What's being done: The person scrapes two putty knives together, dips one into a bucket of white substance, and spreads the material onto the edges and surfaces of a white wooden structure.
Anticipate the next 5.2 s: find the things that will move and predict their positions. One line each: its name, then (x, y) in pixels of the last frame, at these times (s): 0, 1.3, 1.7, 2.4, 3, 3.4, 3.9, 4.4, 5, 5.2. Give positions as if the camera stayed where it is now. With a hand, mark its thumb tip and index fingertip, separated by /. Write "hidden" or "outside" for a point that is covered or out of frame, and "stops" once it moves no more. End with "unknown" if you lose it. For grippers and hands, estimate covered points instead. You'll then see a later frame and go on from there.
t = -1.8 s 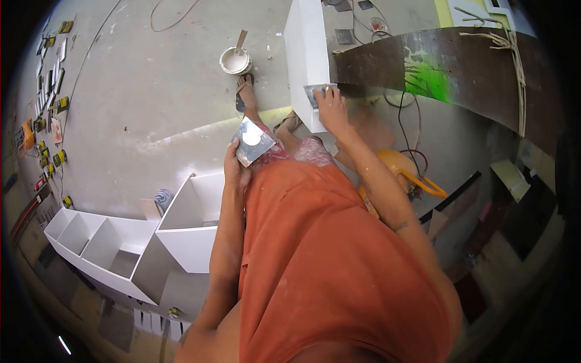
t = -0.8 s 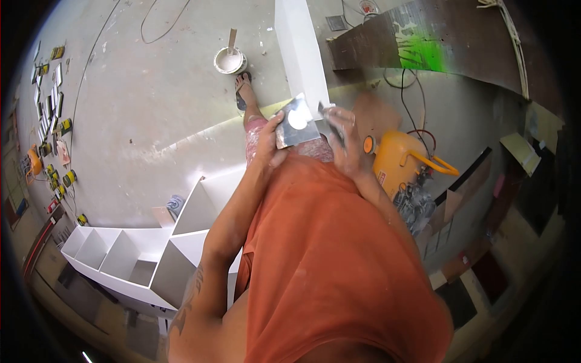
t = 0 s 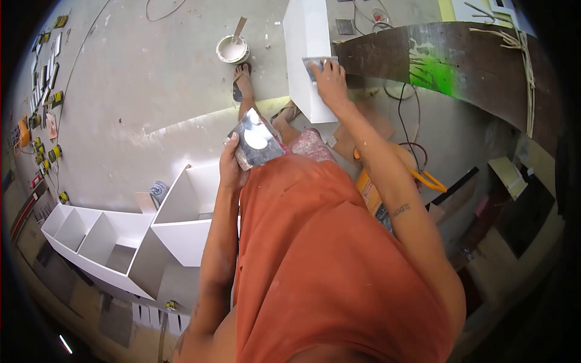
wide metal putty knife with a blob of putty: (255, 140) (304, 145) (257, 148) (272, 133) (227, 134) (222, 153) (219, 144) (261, 121) (265, 114) (244, 119)
metal putty knife with a grey blade: (318, 66) (317, 80) (319, 63) (324, 127) hidden hidden hidden (291, 139) (344, 140) (331, 134)
left hand: (235, 136)/(250, 127) (282, 125)/(300, 116) (236, 141)/(250, 129) (252, 126)/(264, 118) (199, 138)/(212, 120) (202, 159)/(209, 143) (197, 152)/(208, 133) (231, 122)/(251, 108) (246, 96)/(262, 89) (231, 104)/(244, 98)
right hand: (320, 75)/(312, 62) (325, 95)/(314, 77) (319, 72)/(312, 61) (331, 145)/(324, 126) (289, 110)/(278, 111) (305, 119)/(304, 118) (297, 115)/(300, 118) (284, 137)/(258, 126) (336, 146)/(344, 139) (324, 137)/(332, 133)

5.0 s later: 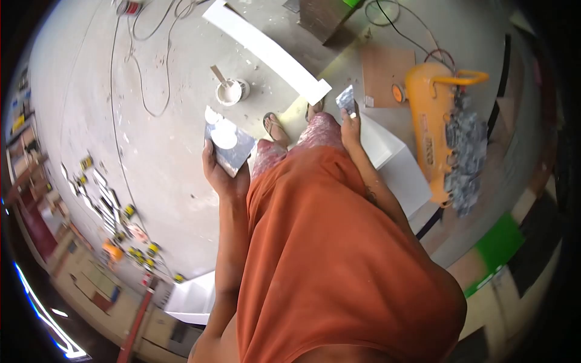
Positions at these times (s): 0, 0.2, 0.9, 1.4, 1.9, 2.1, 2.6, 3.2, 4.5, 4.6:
wide metal putty knife with a blob of putty: (228, 141) (227, 151) (238, 160) (237, 164) (175, 153) (194, 111) (247, 140) (246, 142) (237, 99) (239, 101)
metal putty knife with a grey blade: (346, 99) (333, 102) (326, 128) (302, 141) (210, 155) (263, 112) (232, 30) (230, 30) (225, 43) (209, 26)
left hand: (205, 141)/(214, 128) (207, 150)/(216, 139) (220, 152)/(232, 144) (206, 161)/(230, 140) (186, 157)/(148, 125) (192, 139)/(201, 116) (253, 156)/(248, 157) (252, 157)/(248, 158) (210, 107)/(223, 89) (215, 110)/(228, 93)
right hand: (343, 110)/(347, 98) (327, 109)/(334, 101) (324, 134)/(327, 124) (296, 152)/(294, 131) (232, 150)/(211, 134) (282, 107)/(258, 91) (242, 31)/(234, 29) (239, 29)/(231, 27) (243, 41)/(219, 46) (223, 22)/(205, 26)

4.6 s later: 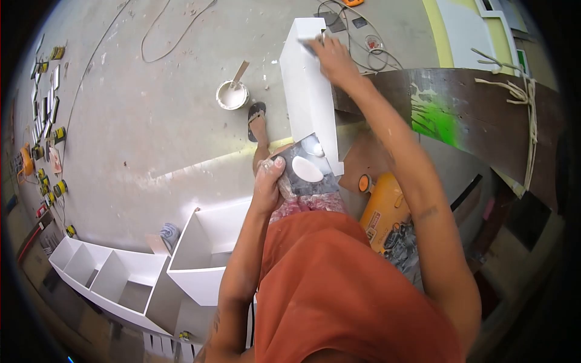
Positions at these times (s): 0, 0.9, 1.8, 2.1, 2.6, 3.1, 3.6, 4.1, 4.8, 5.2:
wide metal putty knife with a blob of putty: (307, 168) (289, 173) (280, 188) (279, 184) (296, 176) (285, 186) (263, 191) (255, 183) (314, 176) (409, 239)
metal putty knife with a grey blade: (310, 44) (325, 138) (308, 57) (319, 98) (321, 187) (277, 53) (275, 89) (273, 135) (401, 182) (427, 230)
left hand: (277, 158)/(294, 144) (269, 169)/(283, 158) (256, 183)/(268, 169) (255, 179)/(270, 166) (283, 170)/(299, 161) (263, 182)/(276, 166) (243, 189)/(253, 176) (235, 183)/(246, 170) (294, 216)/(296, 161) (373, 255)/(427, 259)
right hand: (325, 56)/(308, 41) (339, 148)/(325, 134) (314, 65)/(309, 54) (320, 109)/(316, 96) (320, 202)/(315, 190) (283, 50)/(280, 49) (292, 86)/(296, 85) (295, 142)/(276, 133) (413, 193)/(410, 176) (439, 232)/(426, 208)

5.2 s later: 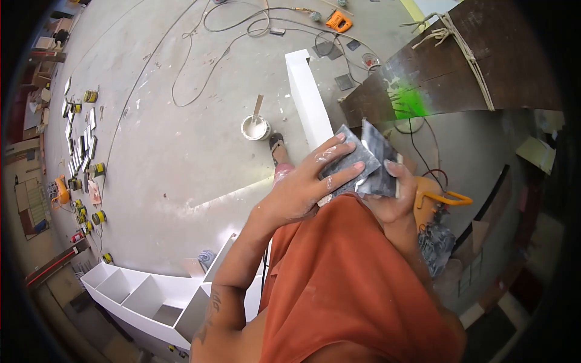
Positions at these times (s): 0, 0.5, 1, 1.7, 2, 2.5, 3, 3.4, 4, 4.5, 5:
wide metal putty knife with a blob of putty: (347, 161) (353, 182) (399, 221) (354, 143) (278, 138) (262, 145) (269, 142) (270, 146) stops
metal putty knife with a grey blade: (379, 163) (384, 231) (397, 154) (414, 172) (332, 93) (291, 56) (291, 55) (292, 56) (297, 68) (290, 57) (291, 57)
left hand: (331, 186)/(363, 169) (339, 171)/(359, 168) (384, 195)/(391, 180) (336, 164)/(368, 150) (273, 154)/(274, 143) (258, 154)/(259, 150) (266, 151)/(261, 155) (265, 156)/(263, 155) stops
right hand: (389, 163)/(370, 145) (379, 243)/(391, 242) (399, 177)/(399, 166) (428, 172)/(413, 154) (340, 101)/(332, 88) (302, 61)/(293, 54) (301, 60)/(292, 52) (304, 62)/(292, 53) (305, 71)/(295, 64) (299, 62)/(289, 53) (298, 63)/(289, 54)

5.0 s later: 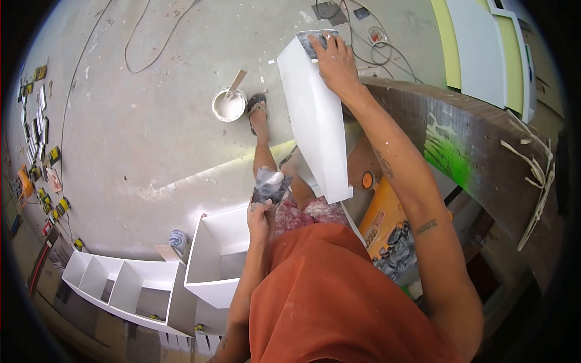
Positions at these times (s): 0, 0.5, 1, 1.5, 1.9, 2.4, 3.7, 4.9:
wide metal putty knife with a blob of putty: (271, 186) (271, 185) (273, 174) (309, 174) (297, 177) (297, 169) (290, 191) (64, 287)
metal putty knife with a grey blade: (315, 42) (314, 41) (322, 67) (329, 110) (314, 42) (326, 94) (331, 119) (89, 320)
left hand: (266, 202)/(264, 199) (267, 201)/(264, 198) (266, 184)/(269, 173) (272, 161)/(294, 145) (268, 171)/(286, 155) (269, 163)/(285, 150) (269, 185)/(283, 175) (37, 272)/(42, 255)
right hand: (325, 55)/(313, 37) (329, 53)/(314, 34) (340, 82)/(321, 62) (347, 125)/(324, 106) (327, 54)/(311, 35) (346, 106)/(328, 87) (349, 141)/(332, 118) (98, 330)/(79, 308)

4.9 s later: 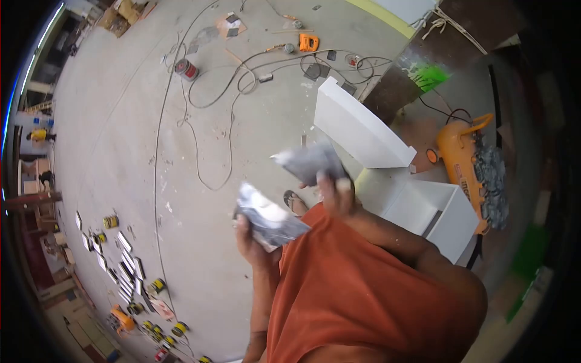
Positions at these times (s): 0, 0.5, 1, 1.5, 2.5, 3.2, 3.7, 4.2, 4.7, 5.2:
wide metal putty knife with a blob of putty: (268, 218) (208, 147) (248, 55) (315, 58) (340, 63) (343, 57) (345, 61) (344, 60) (351, 55) (355, 52)
metal putty knife with a grey blade: (311, 163) (280, 136) (303, 121) (316, 124) (322, 99) (308, 119) (355, 144) (371, 128) (376, 111) (380, 103)
white wooden drawer-like panel: (359, 127) (359, 127) (359, 127) (359, 127) (355, 112) (354, 113) (358, 113) (360, 108) (365, 101) (367, 98)
left hand: (238, 215)/(250, 197) (185, 139)/(199, 127) (243, 37)/(254, 43) (311, 49)/(320, 54) (331, 60)/(343, 62) (333, 54)/(343, 55) (337, 57)/(347, 60) (335, 57)/(347, 60) (343, 51)/(353, 53) (346, 48)/(356, 50)
right hand: (314, 180)/(303, 167) (282, 137)/(280, 142) (300, 123)/(296, 124) (312, 123)/(316, 126) (313, 107)/(322, 98) (304, 119)/(311, 121) (354, 137)/(359, 148) (369, 123)/(375, 132) (374, 107)/(381, 114) (378, 100)/(385, 106)

